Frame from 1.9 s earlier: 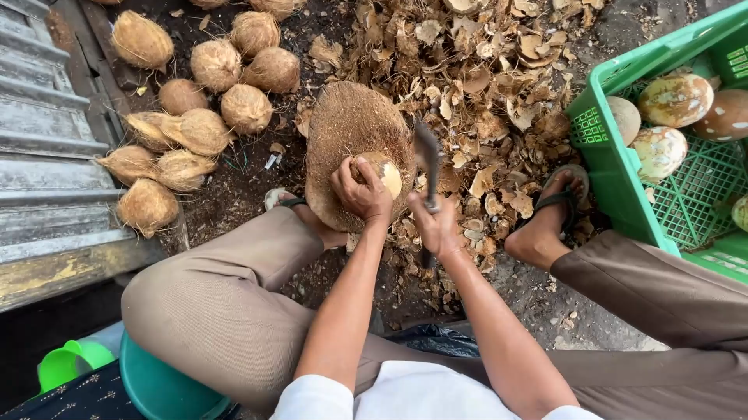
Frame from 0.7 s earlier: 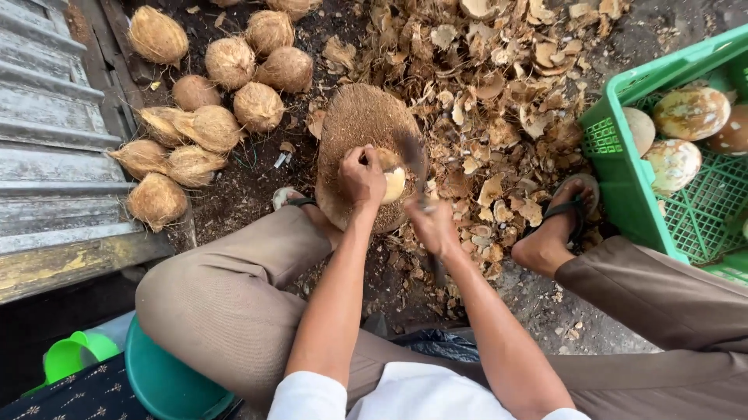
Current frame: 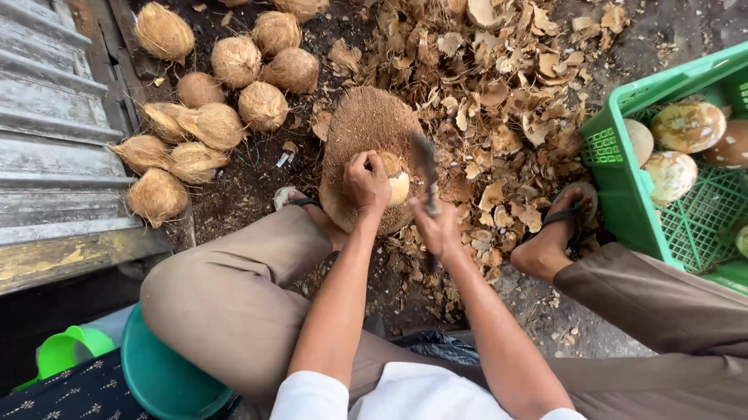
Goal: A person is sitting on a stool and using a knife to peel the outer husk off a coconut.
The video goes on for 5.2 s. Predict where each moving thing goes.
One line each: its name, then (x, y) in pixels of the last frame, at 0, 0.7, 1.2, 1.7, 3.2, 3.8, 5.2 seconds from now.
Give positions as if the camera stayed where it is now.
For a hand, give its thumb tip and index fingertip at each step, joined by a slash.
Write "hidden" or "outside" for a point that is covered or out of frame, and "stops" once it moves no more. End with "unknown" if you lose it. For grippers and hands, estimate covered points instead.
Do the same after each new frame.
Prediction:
dark cleaver knife with long handle: (430, 195) (448, 188) (425, 202) (423, 211) (425, 206) (455, 193) (433, 206)
right hand: (408, 200)/(417, 222) (423, 189)/(429, 212) (414, 209)/(422, 212) (408, 218)/(411, 233) (410, 205)/(420, 227) (435, 191)/(439, 215) (418, 210)/(421, 226)

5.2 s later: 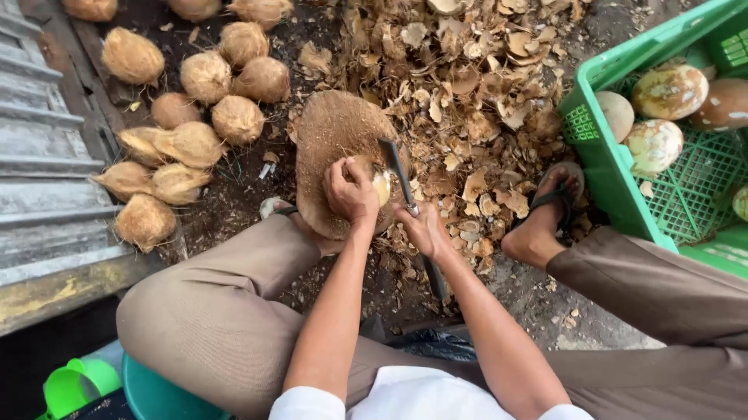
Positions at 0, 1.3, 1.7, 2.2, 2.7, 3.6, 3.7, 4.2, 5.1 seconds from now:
dark cleaver knife with long handle: (410, 205) (404, 220) (416, 209) (413, 213) (422, 199) (407, 219) (419, 209) (427, 193) (419, 184)
left hand: (351, 163)/(349, 162) (362, 163)/(351, 163) (361, 160)/(347, 164) (351, 164)/(343, 164) (350, 163)/(344, 165) (352, 163)/(336, 172) (359, 167)/(341, 181) (348, 155)/(350, 159) (349, 154)/(352, 155)
right hand: (395, 210)/(400, 226) (387, 225)/(392, 241) (407, 213)/(398, 221) (392, 215)/(400, 232) (400, 197)/(403, 215) (390, 222)/(393, 235) (399, 209)/(404, 222) (411, 194)/(417, 212) (395, 189)/(398, 214)

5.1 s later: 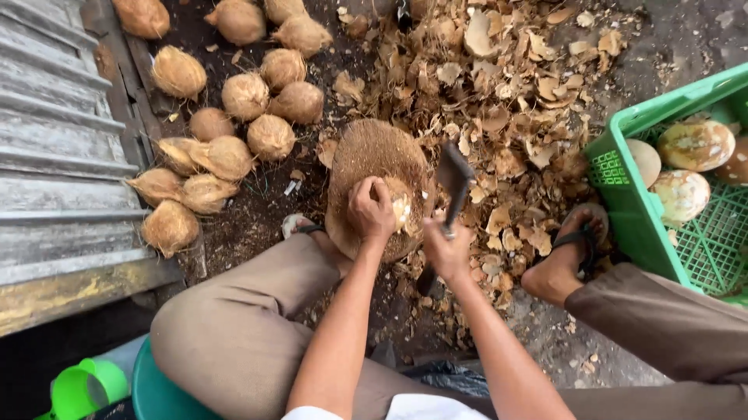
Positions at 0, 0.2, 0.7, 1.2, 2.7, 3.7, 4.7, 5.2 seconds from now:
dark cleaver knife with long handle: (450, 217) (436, 221) (445, 220) (429, 234) (457, 225) (453, 226) (456, 222) (428, 243)
left hand: (380, 182)/(383, 183) (380, 184)/(382, 184) (382, 186)/(384, 186) (382, 186)/(385, 187) (392, 184)/(390, 179) (384, 192)/(376, 188) (377, 190)/(372, 192) (374, 191)/(373, 194)
right hand: (425, 220)/(428, 245) (416, 223)/(418, 246) (421, 220)/(426, 242) (414, 242)/(420, 259) (435, 225)/(435, 251) (432, 227)/(435, 245) (433, 224)/(440, 247) (418, 240)/(419, 259)

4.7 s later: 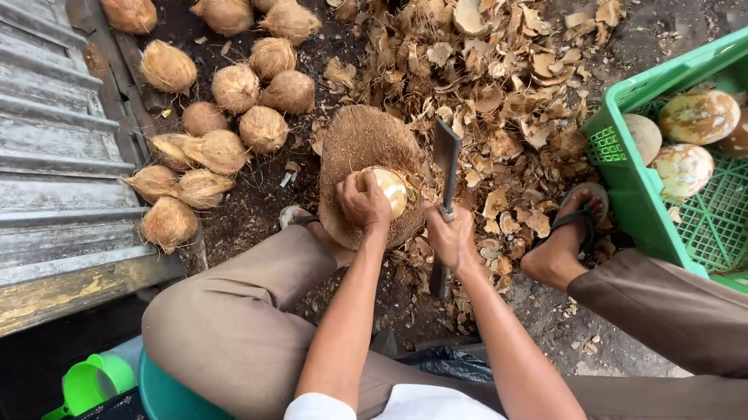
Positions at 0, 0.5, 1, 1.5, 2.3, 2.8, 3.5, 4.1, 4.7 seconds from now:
dark cleaver knife with long handle: (448, 203) (421, 225) (429, 218) (428, 220) (422, 232) (449, 208) (429, 216) (443, 197) (430, 219)
left hand: (370, 174)/(366, 177) (367, 175)/(366, 178) (369, 176)/(370, 180) (373, 173)/(369, 175) (370, 173)/(362, 172) (378, 168)/(379, 164) stops
right hand: (425, 205)/(432, 229) (410, 223)/(413, 242) (409, 220)/(419, 243) (415, 226)/(424, 243) (423, 248)/(411, 239) (425, 207)/(434, 228) (412, 215)/(417, 235) (423, 197)/(428, 218) (409, 232)/(420, 241)

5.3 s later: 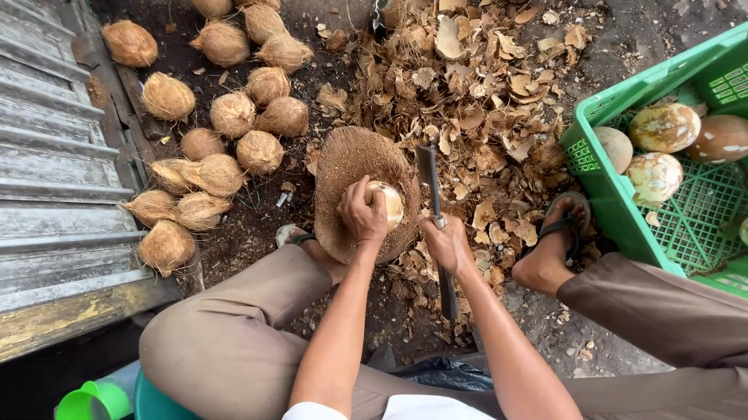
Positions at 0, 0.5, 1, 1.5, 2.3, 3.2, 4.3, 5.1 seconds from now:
dark cleaver knife with long handle: (438, 219) (439, 215) (454, 208) (430, 235) (433, 232) (428, 222) (425, 232) (420, 240)
left hand: (377, 189)/(371, 180) (375, 187)/(377, 183) (381, 189)/(372, 176) (386, 187)/(358, 172) (410, 204)/(374, 191) (370, 191)/(370, 185) (378, 193)/(374, 187) (367, 201)/(365, 189)
right hand: (421, 218)/(426, 235) (419, 219)/(420, 236) (432, 209)/(433, 231) (413, 245)/(418, 256) (418, 233)/(426, 246) (409, 224)/(414, 244) (407, 235)/(418, 251) (405, 242)/(412, 257)

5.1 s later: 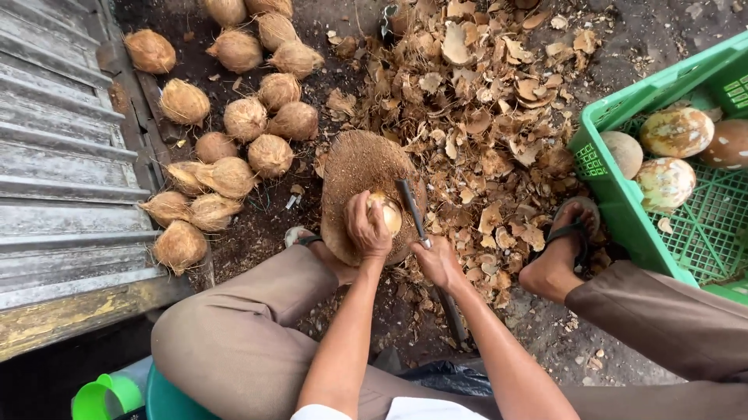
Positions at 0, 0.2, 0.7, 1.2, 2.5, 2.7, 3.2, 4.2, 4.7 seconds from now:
dark cleaver knife with long handle: (424, 243) (432, 228) (428, 239) (448, 222) (426, 251) (427, 251) (433, 241) (431, 244) (444, 219)
left hand: (372, 203)/(370, 192) (372, 205)/(373, 194) (382, 207)/(378, 195) (370, 193)/(361, 189) (384, 199)/(383, 196) (389, 195)/(375, 195) (385, 195)/(371, 203) (371, 195)/(380, 199) (372, 196)/(380, 198)
right hand: (409, 245)/(416, 259) (413, 228)/(421, 248) (407, 245)/(415, 257) (430, 219)/(435, 238) (416, 258)/(417, 265) (415, 252)/(419, 265) (414, 244)/(419, 260) (411, 251)/(421, 264) (422, 222)/(424, 244)

